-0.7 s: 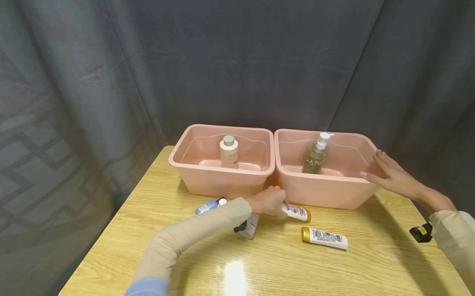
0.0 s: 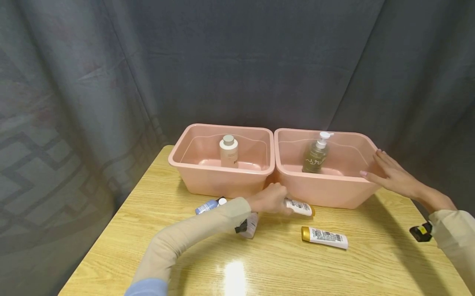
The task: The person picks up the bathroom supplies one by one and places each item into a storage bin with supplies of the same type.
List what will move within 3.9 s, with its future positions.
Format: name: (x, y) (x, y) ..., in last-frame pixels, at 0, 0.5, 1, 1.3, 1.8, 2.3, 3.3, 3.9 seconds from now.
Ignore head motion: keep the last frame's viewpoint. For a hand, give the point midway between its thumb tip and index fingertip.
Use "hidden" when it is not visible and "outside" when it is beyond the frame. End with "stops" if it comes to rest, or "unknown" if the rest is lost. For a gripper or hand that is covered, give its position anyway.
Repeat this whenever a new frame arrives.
white shampoo bottle with gold cap: (297, 207) (301, 206) (307, 201) (311, 201) (317, 198) (322, 190) (322, 172) (320, 164)
left hand: (296, 210) (299, 208) (305, 204) (308, 204) (313, 201) (316, 192) (315, 175) (315, 166)

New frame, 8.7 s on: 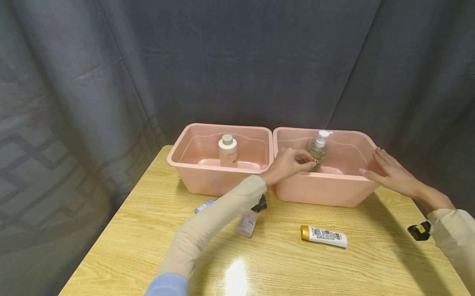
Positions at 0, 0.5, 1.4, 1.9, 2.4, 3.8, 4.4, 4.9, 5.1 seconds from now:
left hand: (319, 163) (319, 164) (324, 169) (329, 178) (334, 189) (338, 210) (337, 210) (335, 215) (335, 219)

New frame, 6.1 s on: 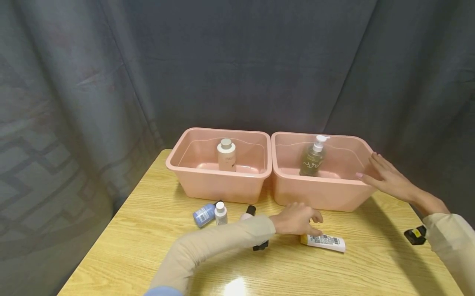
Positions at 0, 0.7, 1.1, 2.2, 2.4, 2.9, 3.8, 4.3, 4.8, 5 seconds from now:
white shampoo bottle with gold cap: (323, 241) (323, 241) (323, 240) (322, 240) (321, 238) (323, 234) (322, 233) (323, 231) (325, 222) (326, 219)
left hand: (327, 232) (322, 239) (318, 243) (315, 242) (314, 240) (317, 237) (318, 236) (318, 234) (321, 224) (321, 222)

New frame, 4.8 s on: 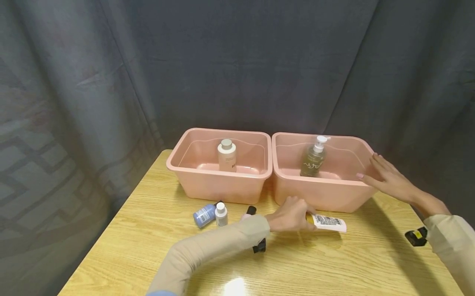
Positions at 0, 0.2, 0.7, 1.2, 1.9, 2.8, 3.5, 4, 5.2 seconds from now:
white shampoo bottle with gold cap: (326, 223) (327, 220) (329, 213) (330, 208) (331, 201) (332, 184) (329, 173) (326, 168) (319, 158)
left hand: (322, 225) (322, 222) (324, 215) (324, 211) (324, 204) (325, 188) (323, 177) (319, 172) (316, 165)

